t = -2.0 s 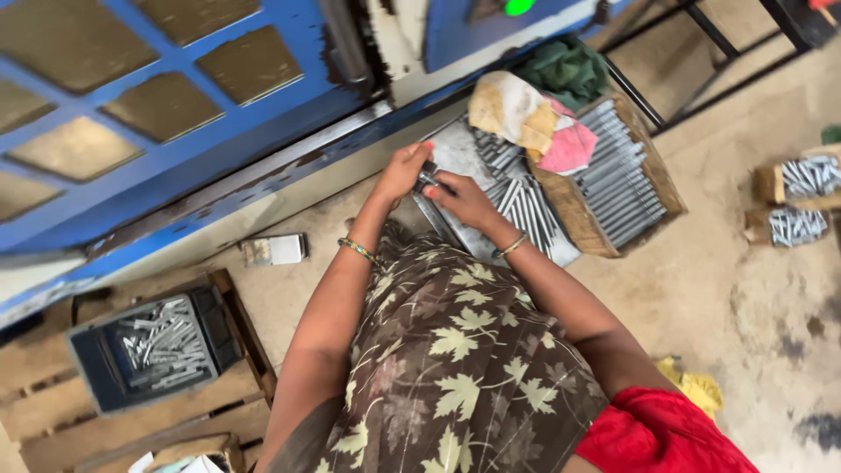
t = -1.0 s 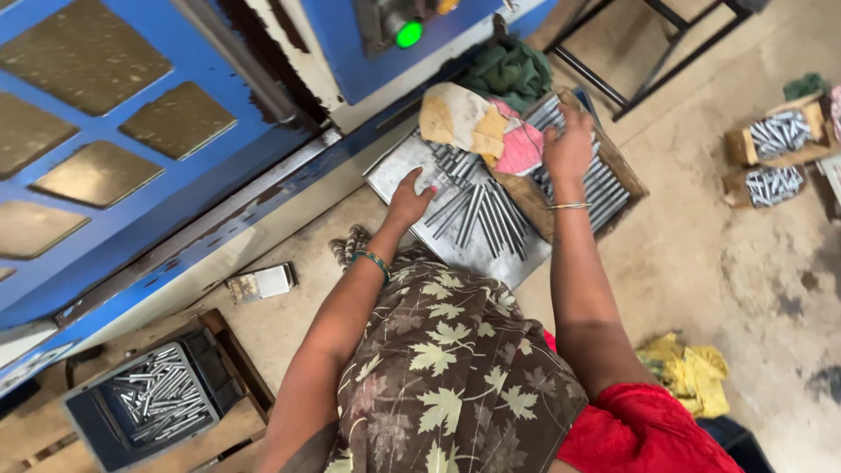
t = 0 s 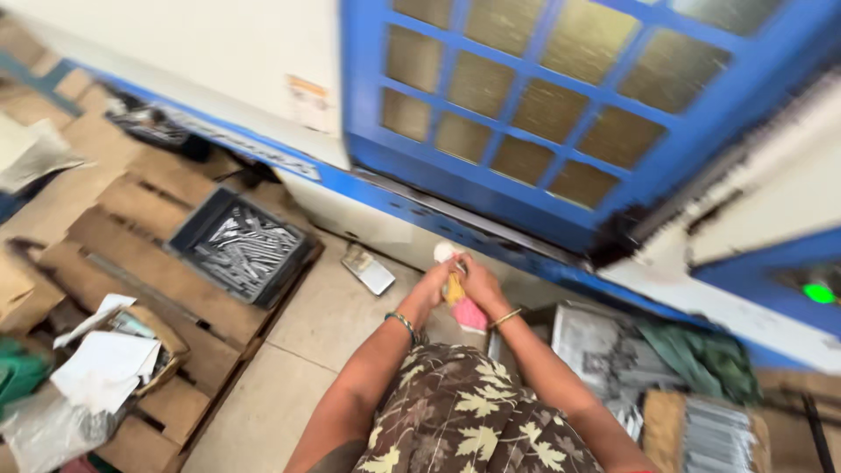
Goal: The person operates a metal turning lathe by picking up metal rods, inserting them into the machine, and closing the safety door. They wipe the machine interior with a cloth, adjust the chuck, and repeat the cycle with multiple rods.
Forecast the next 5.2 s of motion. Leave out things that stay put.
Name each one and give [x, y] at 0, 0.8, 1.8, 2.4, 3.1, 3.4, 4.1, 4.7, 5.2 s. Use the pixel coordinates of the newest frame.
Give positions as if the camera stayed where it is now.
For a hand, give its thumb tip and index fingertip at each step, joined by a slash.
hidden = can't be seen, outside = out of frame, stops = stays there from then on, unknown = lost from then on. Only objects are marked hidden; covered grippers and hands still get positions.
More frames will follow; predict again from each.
white, yellow and pink cloth: [457, 289] [118, 335] outside outside outside outside outside outside outside
left hand: [457, 248]/[467, 258] [128, 336]/[133, 335] outside outside outside unknown
right hand: [454, 264]/[459, 257] [250, 296]/[228, 273] outside outside outside outside outside outside outside

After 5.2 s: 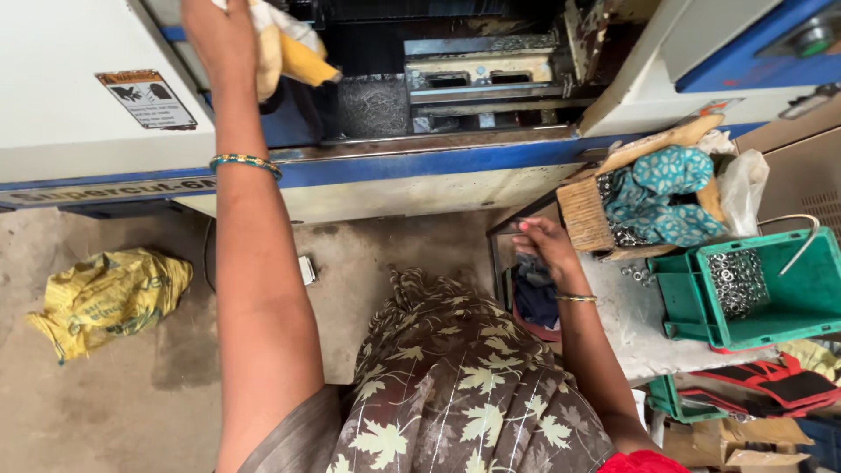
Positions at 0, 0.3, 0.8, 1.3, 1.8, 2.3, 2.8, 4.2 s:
white, yellow and pink cloth: [305, 43] [231, 55] [203, 40] [203, 43] [200, 45] [200, 42] [204, 41] [206, 40]
blue sliding door with whitish panes: [256, 77] [257, 106] [177, 31] [146, 47] [121, 54] [124, 59] [133, 62] [130, 68]
small metal ring: [518, 226] [471, 190] [364, 47] [329, 2] [334, 14] [328, 12] stops
right hand: [525, 225]/[522, 223] [476, 191]/[473, 191] [367, 46]/[367, 47] [326, 4]/[329, 0] [338, 11]/[338, 14] [328, 14]/[330, 15] [331, 3]/[333, 14] [343, 36]/[335, 8]

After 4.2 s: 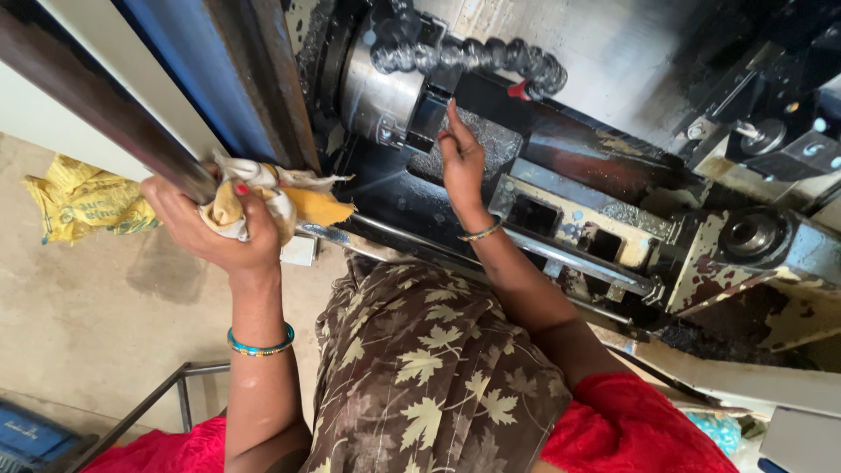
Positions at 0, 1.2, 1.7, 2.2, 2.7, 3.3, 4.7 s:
white, yellow and pink cloth: [272, 200] [270, 204] [248, 207] [247, 208] [251, 211] [253, 199] [634, 363]
blue sliding door with whitish panes: [191, 79] [132, 56] [130, 63] [120, 52] [93, 27] [119, 50] outside
left hand: [243, 191]/[205, 169] [240, 196]/[208, 184] [210, 194]/[146, 195] [206, 197]/[137, 204] [218, 198]/[184, 192] [222, 186]/[173, 150] [640, 343]/[653, 310]
right hand: [445, 137]/[452, 105] [446, 140]/[449, 112] [646, 8]/outside unknown

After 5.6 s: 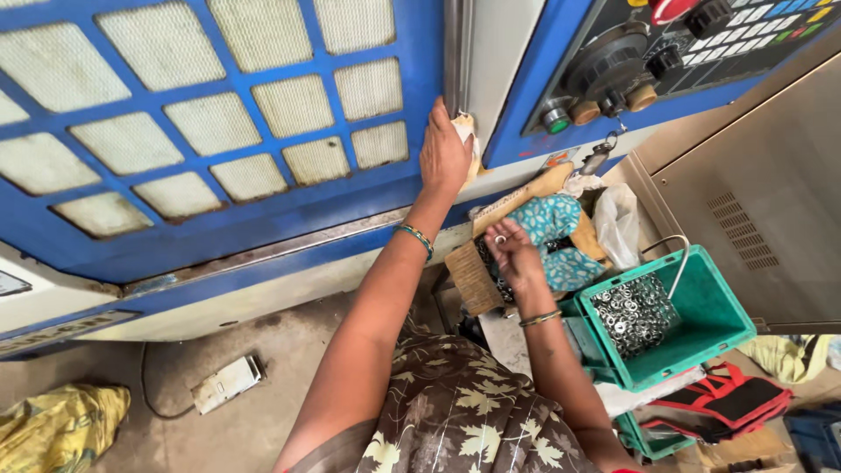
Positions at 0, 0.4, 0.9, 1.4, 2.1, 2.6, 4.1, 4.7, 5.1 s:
white, yellow and pink cloth: [465, 138] [451, 192] [501, 278] [464, 282] [497, 304] [505, 445] outside outside outside
blue sliding door with whitish panes: [171, 92] [167, 59] [167, 59] [167, 59] [167, 59] hidden hidden hidden hidden
small metal ring: [499, 239] [497, 244] [522, 246] [498, 258] hidden hidden hidden hidden hidden
left hand: [472, 134]/[437, 96] [456, 202]/[432, 158] [523, 251]/[518, 245] [494, 259]/[495, 262] [503, 272]/[513, 274] [531, 441]/[549, 434] outside outside outside
right hand: [504, 239]/[506, 218] [506, 244]/[509, 231] [530, 251]/[529, 243] [504, 265]/[507, 257] [613, 355]/[658, 363] [531, 437]/[555, 434] outside outside outside

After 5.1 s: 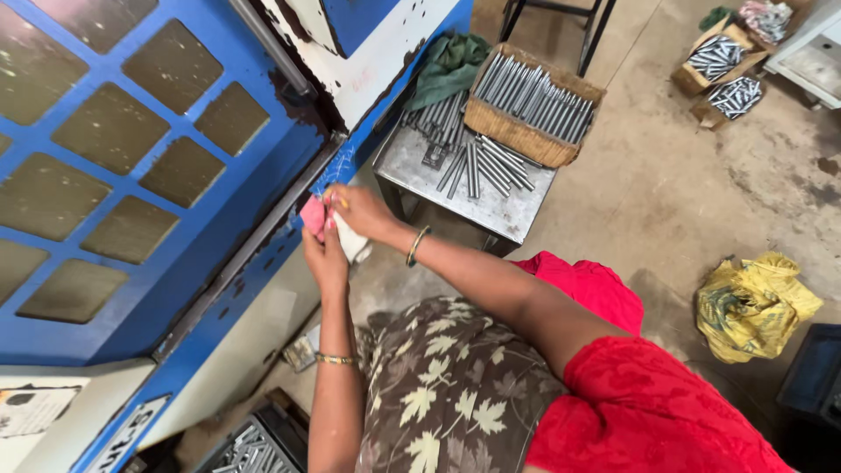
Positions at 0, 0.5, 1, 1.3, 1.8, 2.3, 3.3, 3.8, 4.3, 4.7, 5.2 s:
white, yellow and pink cloth: [338, 229] [391, 163] [448, 74] stops
blue sliding door with dark panes: [85, 138] [85, 138] [85, 138] [85, 138] [85, 138] [109, 148] [36, 170] [33, 188] [31, 187] [36, 167] outside
steel rod: hidden hidden hidden hidden hidden hidden [441, 142] [434, 148] [430, 136] [430, 140] [346, 147]
left hand: [331, 221]/[324, 214] [281, 144]/[273, 137] outside outside outside [234, 3]/outside [239, 14]/[232, 23] [231, 25]/[224, 33] [233, 21]/[224, 30] [252, 36]/[225, 38] [219, 89]/[209, 89]
right hand: [328, 199]/[325, 197] [390, 133]/[386, 128] [467, 55]/[481, 36] [487, 149]/[493, 152] [469, 183]/[487, 176] [465, 163]/[467, 164] [428, 141]/[426, 143] [421, 149]/[436, 149] [429, 147]/[425, 145] [406, 151]/[415, 156] [335, 161]/[332, 168]

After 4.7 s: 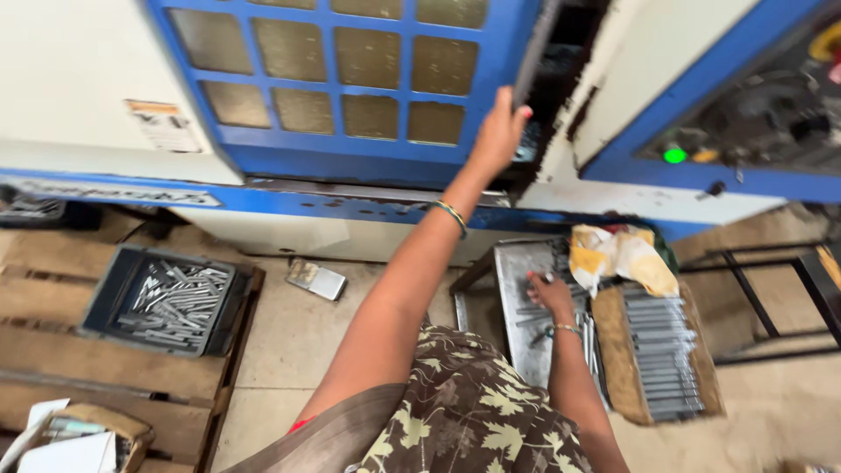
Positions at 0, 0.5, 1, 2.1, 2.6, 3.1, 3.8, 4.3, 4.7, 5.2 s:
blue sliding door with dark panes: [335, 39] outside stops
steel rod: [548, 280] [494, 221] [455, 47] [483, 46] [478, 60] [478, 60] [477, 55] stops
left hand: [530, 104]/[514, 87] [472, 112]/[467, 104] [335, 38]/outside [370, 59]/[351, 18] [362, 56]/[343, 17] [362, 55]/[343, 17] [360, 50]/[342, 11] [360, 47]/[341, 9] unknown
right hand: [525, 266]/[525, 275] [476, 221]/[469, 220] [440, 55]/[445, 22] [464, 42]/[481, 21] [460, 57]/[475, 38] [462, 56]/[475, 38] [460, 51]/[472, 33] stops

